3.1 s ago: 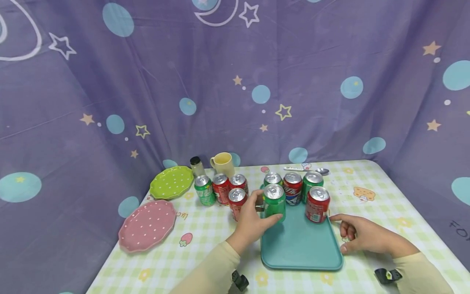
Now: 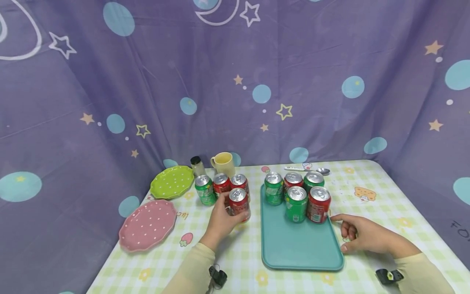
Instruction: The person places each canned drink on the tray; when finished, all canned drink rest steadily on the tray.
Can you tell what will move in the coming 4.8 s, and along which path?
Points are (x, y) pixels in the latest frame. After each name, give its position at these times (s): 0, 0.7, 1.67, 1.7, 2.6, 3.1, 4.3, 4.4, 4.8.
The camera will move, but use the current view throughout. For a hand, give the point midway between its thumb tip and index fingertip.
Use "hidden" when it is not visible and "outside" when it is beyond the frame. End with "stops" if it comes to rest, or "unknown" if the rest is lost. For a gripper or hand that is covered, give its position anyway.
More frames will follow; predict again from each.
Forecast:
red cola can: (239, 203) (237, 204) (261, 200) (262, 200) (275, 203) stops
left hand: (236, 203) (233, 203) (257, 201) (259, 201) (270, 201) (269, 201) (196, 172) (193, 174) (198, 183)

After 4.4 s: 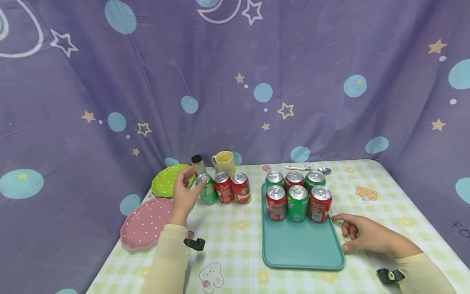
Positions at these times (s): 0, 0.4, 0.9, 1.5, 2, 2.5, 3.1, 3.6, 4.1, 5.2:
green soda can: (208, 190) (206, 189) (206, 188) (205, 188) (191, 176) (197, 167) (245, 185) (285, 208) (313, 221) (327, 225)
left hand: (194, 173) (199, 182) (201, 186) (199, 186) (186, 174) (193, 167) (242, 184) (283, 207) (309, 219) (322, 222)

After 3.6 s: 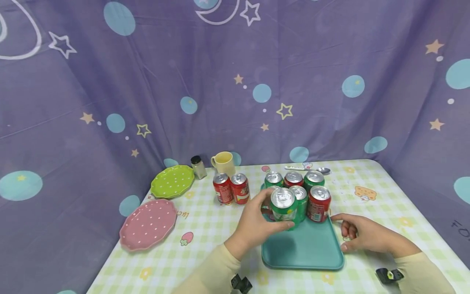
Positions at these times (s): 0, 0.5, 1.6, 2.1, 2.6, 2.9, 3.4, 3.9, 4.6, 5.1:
green soda can: (284, 208) (312, 222) (326, 225) stops
left hand: (282, 208) (308, 219) (321, 222) (320, 221) (307, 210) (274, 188) (224, 169) (210, 176) (217, 186) (213, 184)

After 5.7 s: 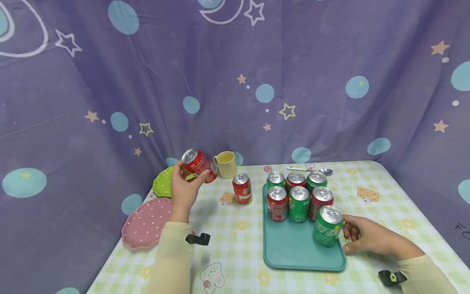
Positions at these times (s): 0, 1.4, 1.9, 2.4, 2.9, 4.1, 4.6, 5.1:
red cola can: (200, 166) (299, 222) (302, 224) stops
left hand: (194, 165) (295, 221) (297, 222) (297, 222) (281, 200) (238, 187) (237, 186) (237, 183)

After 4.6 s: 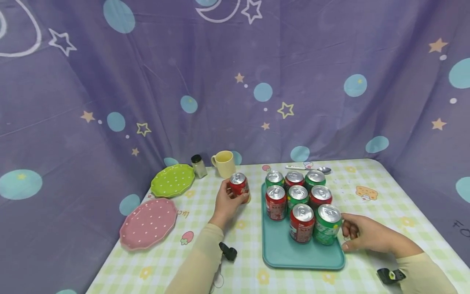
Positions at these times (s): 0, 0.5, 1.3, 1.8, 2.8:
red cola can: (239, 187) (239, 184) (262, 215) (276, 223) (278, 223)
left hand: (236, 186) (236, 182) (258, 214) (272, 221) (274, 221)

